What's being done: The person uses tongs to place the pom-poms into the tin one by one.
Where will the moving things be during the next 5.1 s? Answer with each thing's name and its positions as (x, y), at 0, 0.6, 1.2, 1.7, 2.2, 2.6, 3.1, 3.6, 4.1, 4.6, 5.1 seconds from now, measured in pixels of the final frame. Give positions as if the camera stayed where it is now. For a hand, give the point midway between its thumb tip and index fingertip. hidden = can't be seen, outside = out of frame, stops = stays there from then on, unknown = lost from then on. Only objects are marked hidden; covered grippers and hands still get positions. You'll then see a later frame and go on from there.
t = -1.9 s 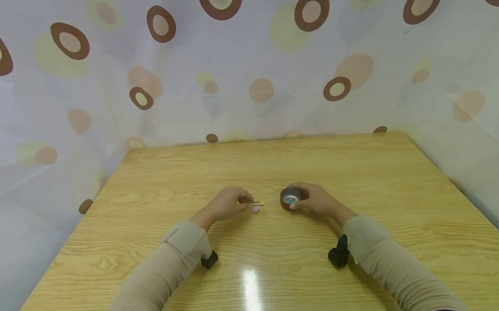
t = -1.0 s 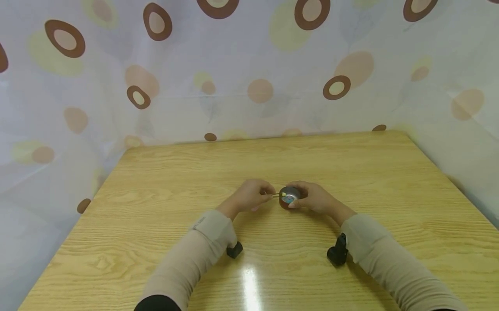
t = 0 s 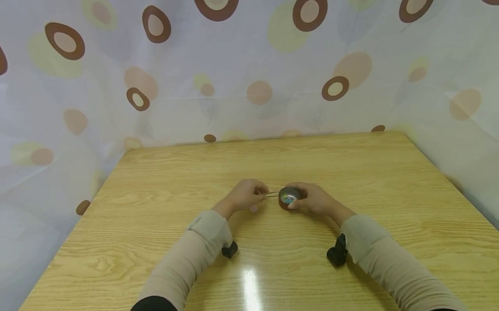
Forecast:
small metal tongs: (270, 194) (256, 193) (245, 194) (242, 196) (242, 197) (241, 198) (246, 196) (257, 194) (270, 192) (276, 192) (276, 193)
pale cream pom-pom: hidden hidden (250, 196) (250, 196) (250, 196) (249, 197) (254, 195) (266, 193) (278, 191) (287, 192) (285, 198)
left hand: (272, 193) (259, 193) (249, 195) (247, 196) (247, 197) (247, 198) (251, 195) (261, 193) (273, 192) (281, 192) (279, 192)

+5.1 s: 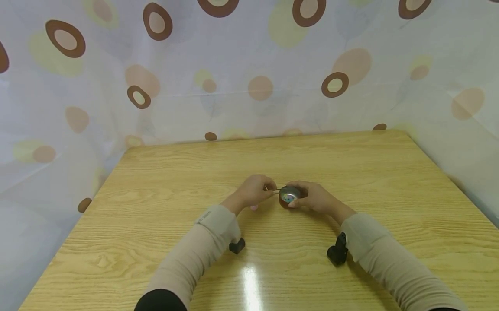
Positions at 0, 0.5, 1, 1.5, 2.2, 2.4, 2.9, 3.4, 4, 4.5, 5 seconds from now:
small metal tongs: (276, 191) (264, 194) (250, 198) (243, 203) (246, 206) (248, 207) (248, 207) (249, 207) (255, 200) (267, 195) (275, 194)
pink pom-pom: (254, 207) (254, 207) (254, 207) (254, 207) (254, 207) (253, 208) (254, 207) (256, 207) (263, 200) (276, 194) (285, 193)
left hand: (279, 191) (265, 193) (254, 197) (247, 203) (248, 207) (249, 207) (249, 206) (250, 206) (257, 199) (269, 194) (278, 193)

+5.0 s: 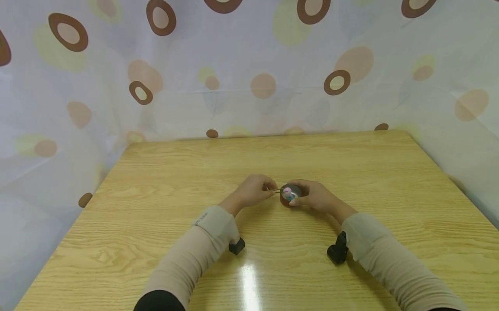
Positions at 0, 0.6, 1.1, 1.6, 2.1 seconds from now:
small metal tongs: (277, 192) (277, 191) (277, 191) (271, 188) (262, 188)
left hand: (280, 190) (281, 191) (280, 190) (274, 188) (266, 188)

